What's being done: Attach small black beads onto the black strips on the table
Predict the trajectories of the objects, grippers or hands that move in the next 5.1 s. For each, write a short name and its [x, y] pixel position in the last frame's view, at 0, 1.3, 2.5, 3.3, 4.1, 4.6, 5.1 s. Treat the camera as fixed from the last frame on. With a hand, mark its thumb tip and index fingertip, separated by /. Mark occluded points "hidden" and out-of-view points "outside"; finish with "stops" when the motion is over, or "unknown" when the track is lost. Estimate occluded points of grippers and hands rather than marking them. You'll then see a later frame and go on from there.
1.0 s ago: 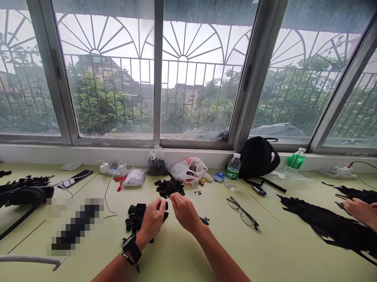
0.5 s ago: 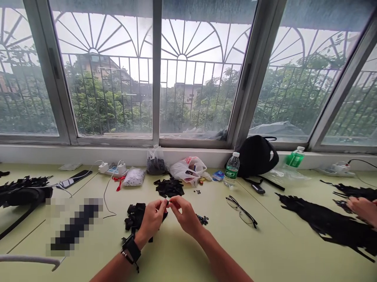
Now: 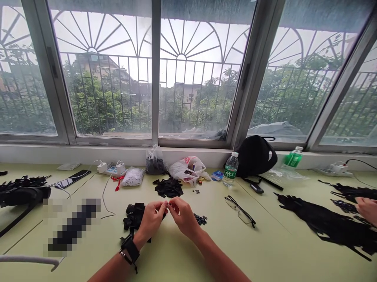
short black strip: hidden hidden [172, 199] [173, 211] [170, 205] [170, 202] [173, 202]
left hand: [169, 203]/[169, 214] [165, 210]/[165, 214] [169, 213]/[169, 219] [167, 204]/[171, 200] [165, 206]/[169, 206] [171, 205]/[171, 203] [172, 205]/[173, 208]
right hand: [169, 206]/[169, 211] [193, 208]/[190, 211] [176, 204]/[171, 198] [171, 209]/[171, 202] [171, 209]/[170, 206] [172, 203]/[170, 199] [172, 205]/[172, 201]

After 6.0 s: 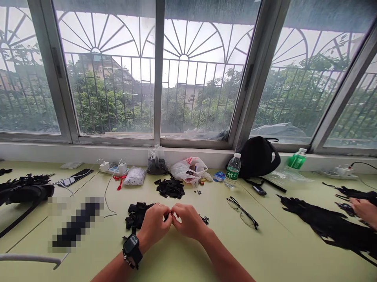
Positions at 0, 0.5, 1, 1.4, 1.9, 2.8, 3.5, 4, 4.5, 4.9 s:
short black strip: [168, 214] [168, 215] [167, 213] [167, 211] [167, 202] hidden hidden hidden hidden hidden
left hand: [169, 215]/[170, 222] [169, 217]/[165, 224] [169, 216]/[167, 225] [171, 211]/[169, 219] [167, 201]/[165, 212] [164, 203]/[161, 212] [167, 212]/[170, 215] [169, 215]/[172, 217] [172, 219]/[176, 222] [186, 245]/[191, 235]
right hand: [175, 217]/[174, 219] [172, 220]/[172, 220] [171, 217]/[173, 220] [172, 209]/[174, 215] [170, 208]/[170, 211] [178, 209]/[179, 210] [187, 210]/[188, 212] [185, 200]/[184, 208] [192, 194]/[188, 206] [184, 202]/[181, 215]

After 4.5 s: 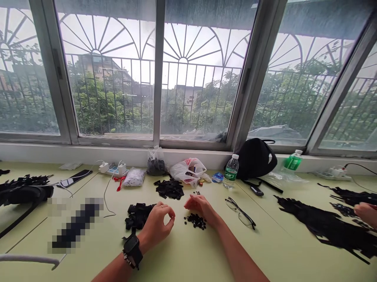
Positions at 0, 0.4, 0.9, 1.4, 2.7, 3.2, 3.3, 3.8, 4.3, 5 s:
left hand: [172, 219]/[175, 222] [186, 245]/[190, 235] [185, 236]/[189, 225] [178, 225]/[179, 229] [173, 212]/[177, 204] [171, 211]/[175, 201] [171, 212]/[176, 201] [173, 210]/[176, 202] [172, 209]/[175, 202] [170, 208]/[173, 208]
right hand: [191, 195]/[187, 206] [183, 202]/[180, 215] [182, 203]/[180, 216] [179, 205]/[181, 210] [175, 205]/[175, 204] [173, 211]/[172, 206] [173, 211]/[173, 206] [173, 212]/[172, 205] [173, 212]/[171, 207] [174, 212]/[179, 213]

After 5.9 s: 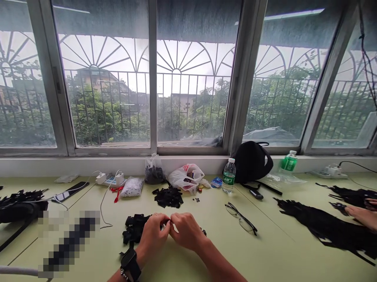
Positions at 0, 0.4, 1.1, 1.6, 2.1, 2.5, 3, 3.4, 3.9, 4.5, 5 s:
short black strip: [170, 222] [170, 223] [167, 223] [168, 221] [166, 213] [167, 213] [167, 214] hidden hidden hidden hidden
left hand: [169, 222]/[173, 227] [170, 224]/[171, 231] [170, 225]/[166, 234] [170, 224]/[168, 232] [166, 212]/[165, 221] [169, 213]/[168, 223] [169, 213]/[167, 223] [157, 212]/[153, 219] [164, 222]/[169, 221] [162, 223]/[165, 226] [165, 222]/[167, 225]
right hand: [172, 225]/[174, 227] [172, 226]/[173, 228] [171, 228]/[173, 230] [170, 226]/[171, 229] [173, 217]/[173, 222] [170, 219]/[171, 224] [173, 217]/[173, 221] [175, 221]/[172, 223] [174, 230]/[169, 234] [181, 234]/[177, 237] [178, 220]/[174, 215]

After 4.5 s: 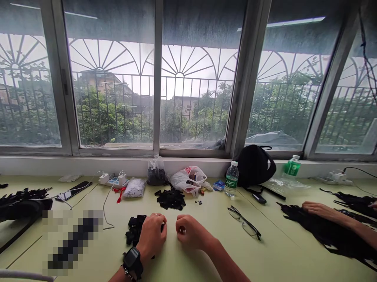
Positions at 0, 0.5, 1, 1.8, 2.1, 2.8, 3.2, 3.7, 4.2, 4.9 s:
short black strip: hidden hidden hidden [168, 208] [169, 208] [172, 221] [170, 226] stops
left hand: [164, 225]/[167, 228] [168, 224]/[170, 227] [169, 223]/[171, 224] [170, 213]/[170, 213] [170, 212]/[171, 218] [172, 222]/[175, 228] [173, 227]/[172, 239] [173, 226]/[170, 237] [174, 227]/[168, 238] unknown
right hand: [184, 236]/[180, 239] [180, 222]/[176, 218] [180, 213]/[176, 208] [178, 209]/[172, 206] [177, 210]/[173, 207] [176, 225]/[176, 228] [176, 230]/[176, 232] [175, 231]/[175, 234] [175, 232]/[175, 235] [172, 230]/[174, 232]

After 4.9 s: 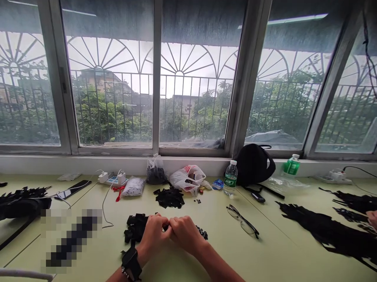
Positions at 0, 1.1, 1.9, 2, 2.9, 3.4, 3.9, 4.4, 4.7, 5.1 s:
short black strip: [167, 226] [168, 223] [170, 215] [167, 211] [168, 211] [157, 219] hidden hidden hidden hidden
right hand: [171, 228]/[173, 231] [170, 228]/[172, 230] [174, 213]/[174, 221] [175, 211]/[173, 217] [173, 216]/[172, 222] [187, 223]/[188, 225] [190, 227]/[191, 230] [184, 216]/[182, 217] [180, 213]/[178, 208] [179, 210]/[178, 204]

